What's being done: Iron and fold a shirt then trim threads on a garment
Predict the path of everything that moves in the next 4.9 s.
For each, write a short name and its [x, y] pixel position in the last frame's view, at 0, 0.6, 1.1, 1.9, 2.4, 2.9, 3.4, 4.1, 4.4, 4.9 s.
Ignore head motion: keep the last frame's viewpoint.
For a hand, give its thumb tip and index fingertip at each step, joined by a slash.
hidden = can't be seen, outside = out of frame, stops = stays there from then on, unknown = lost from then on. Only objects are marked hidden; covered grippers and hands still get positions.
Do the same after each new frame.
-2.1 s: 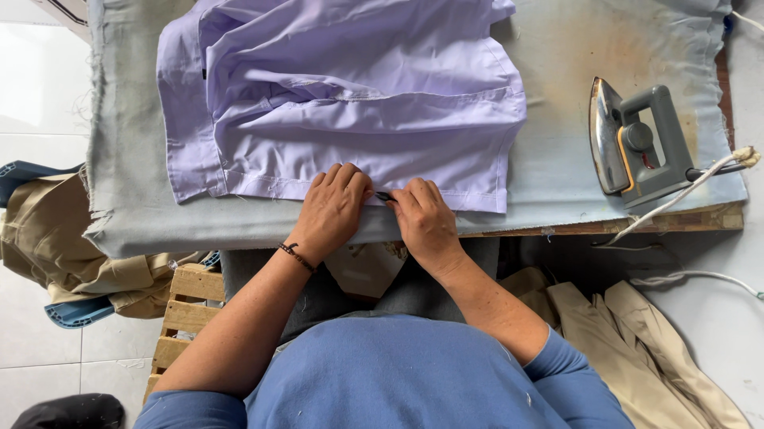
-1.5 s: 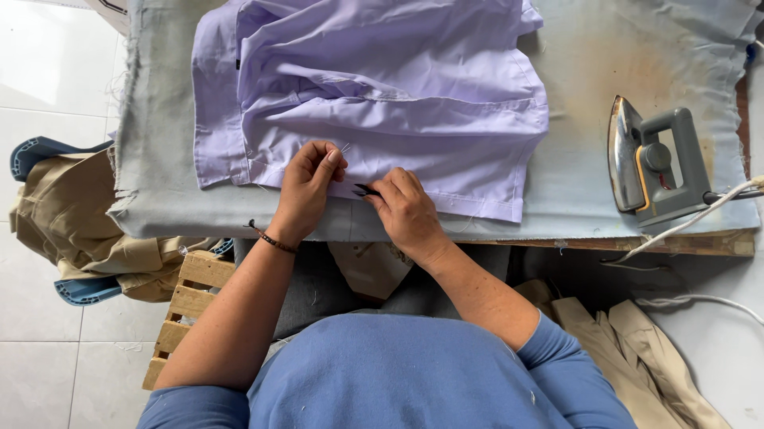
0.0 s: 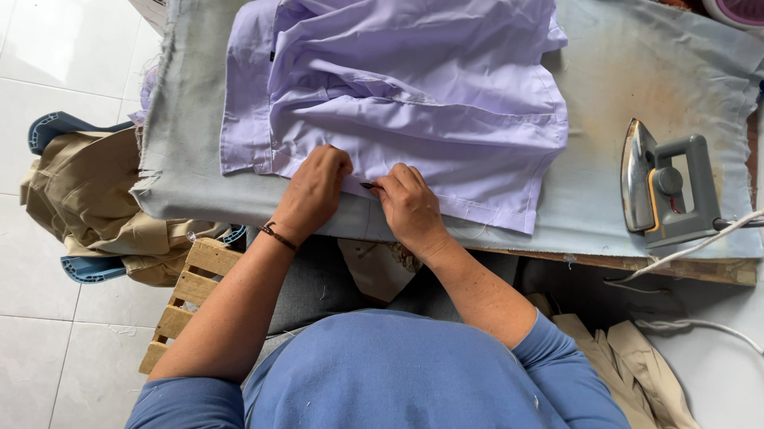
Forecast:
small black thread snips: [372, 186] [326, 178] [319, 175] [342, 184] [359, 186] [363, 191] [342, 173] [269, 139] [276, 139] [279, 148]
left hand: [346, 165]/[342, 169] [281, 139]/[285, 141] [281, 138]/[285, 141] [316, 183]/[311, 182] [327, 246]/[316, 248] [274, 147]/[263, 150] [257, 135]/[254, 144] [256, 135]/[252, 144] [252, 133]/[248, 141] [225, 129]/[231, 136]
right hand: [375, 188]/[379, 188] [327, 181]/[334, 177] [321, 179]/[327, 174] [339, 189]/[342, 180] [344, 191]/[352, 174] [347, 190]/[355, 181] [331, 179]/[335, 159] [272, 142]/[277, 135] [277, 146]/[281, 138] [279, 154]/[282, 146]

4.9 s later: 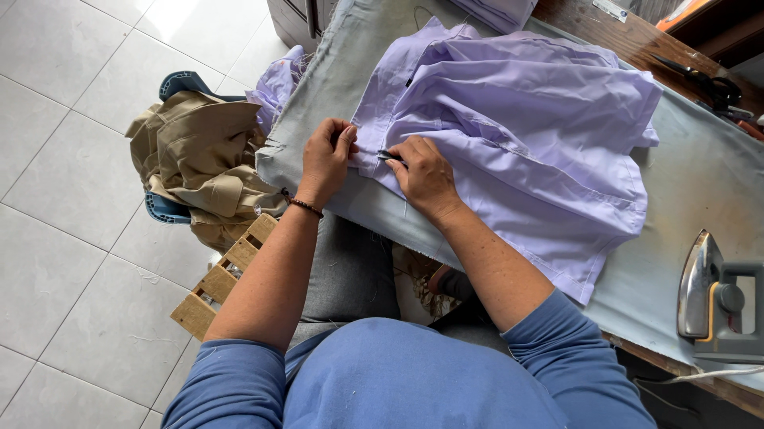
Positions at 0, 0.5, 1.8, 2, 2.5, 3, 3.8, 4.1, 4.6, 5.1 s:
lavender shirt: [505, 148] [503, 147] [501, 154] [503, 156] [506, 154] [504, 160] [513, 173] [519, 179] [520, 180] [513, 177]
small black thread snips: [390, 156] [394, 165] [568, 307] [568, 310] [568, 320] [583, 260] [582, 272] [585, 301] [600, 290] [544, 244]
left hand: [354, 127]/[355, 134] [369, 160]/[363, 164] [391, 181]/[385, 142] [411, 196]/[420, 162] [430, 227]/[444, 201] [419, 194]/[418, 190] [386, 176]/[389, 168] [390, 159]/[381, 161] [383, 152]/[379, 151] [368, 130]/[367, 136]
right hand: [388, 161]/[393, 155] [389, 168]/[394, 161] [564, 308]/[585, 286] [552, 302]/[564, 278] [577, 316]/[583, 294] [582, 259]/[580, 239] [589, 279]/[572, 258] [585, 299]/[571, 288] [576, 284]/[572, 283] [514, 238]/[523, 218]

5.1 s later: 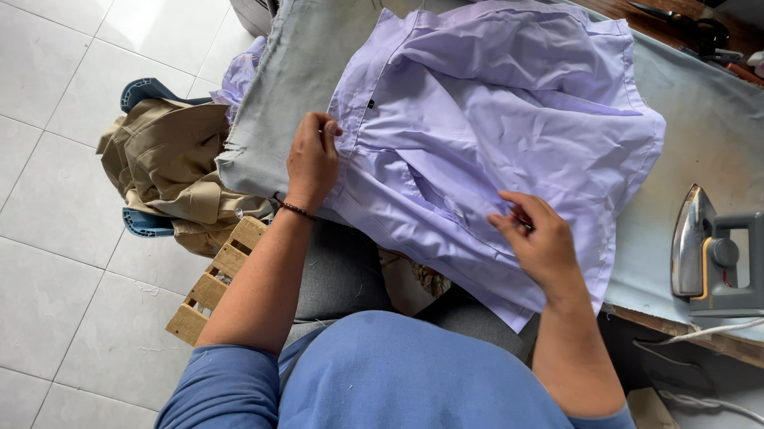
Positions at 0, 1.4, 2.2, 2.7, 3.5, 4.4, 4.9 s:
lavender shirt: [487, 153] [495, 156] [489, 156] [490, 152] [457, 182] [446, 205] [437, 210]
small black thread snips: [522, 220] [474, 213] [369, 133] [373, 137] [539, 264] [555, 188] [561, 188]
left hand: [327, 120]/[329, 127] [357, 131]/[351, 133] [352, 125]/[344, 130] [345, 122]/[340, 121] [302, 132]/[318, 123] [451, 195]/[451, 194] [434, 200]/[421, 197]
right hand: [490, 217]/[498, 195] [463, 198]/[475, 189] [369, 138]/[375, 131] [373, 140]/[379, 132] [533, 265]/[519, 254] [561, 184]/[553, 171] [571, 200]/[568, 172]

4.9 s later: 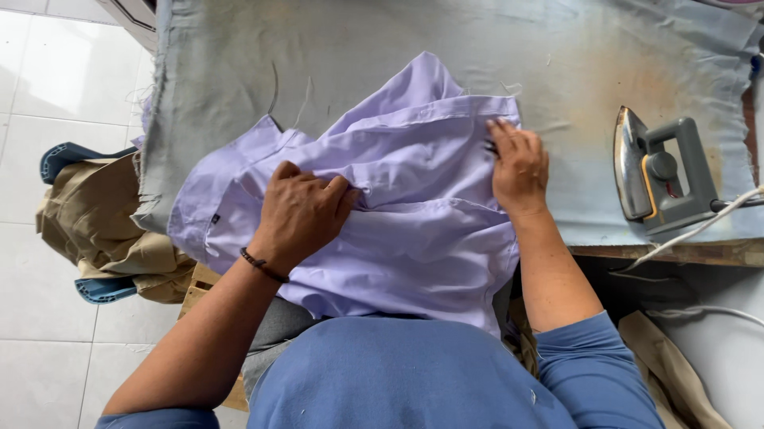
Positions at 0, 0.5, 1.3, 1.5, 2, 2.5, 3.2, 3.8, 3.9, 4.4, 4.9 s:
small black thread snips: [492, 148] [477, 153] [407, 234] [406, 236] [367, 169] [355, 167] [387, 157] [382, 169] [387, 166] [376, 174] [419, 156]
left hand: [353, 196]/[339, 197] [356, 207]/[339, 165] [351, 183]/[341, 160] [346, 170]/[338, 165] [335, 160]/[327, 164] [333, 157]/[325, 164] [357, 183]/[347, 182] [360, 181]/[343, 177] [363, 184]/[348, 182] [345, 170]/[340, 177] [293, 153]/[295, 156]
right hand: [504, 156]/[493, 130] [487, 150]/[473, 125] [405, 224]/[389, 214] [404, 226]/[390, 215] [364, 175]/[364, 158] [352, 170]/[360, 167] [381, 159]/[391, 159] [376, 172]/[383, 163] [380, 170]/[387, 162] [368, 177]/[374, 168] [400, 146]/[403, 146]

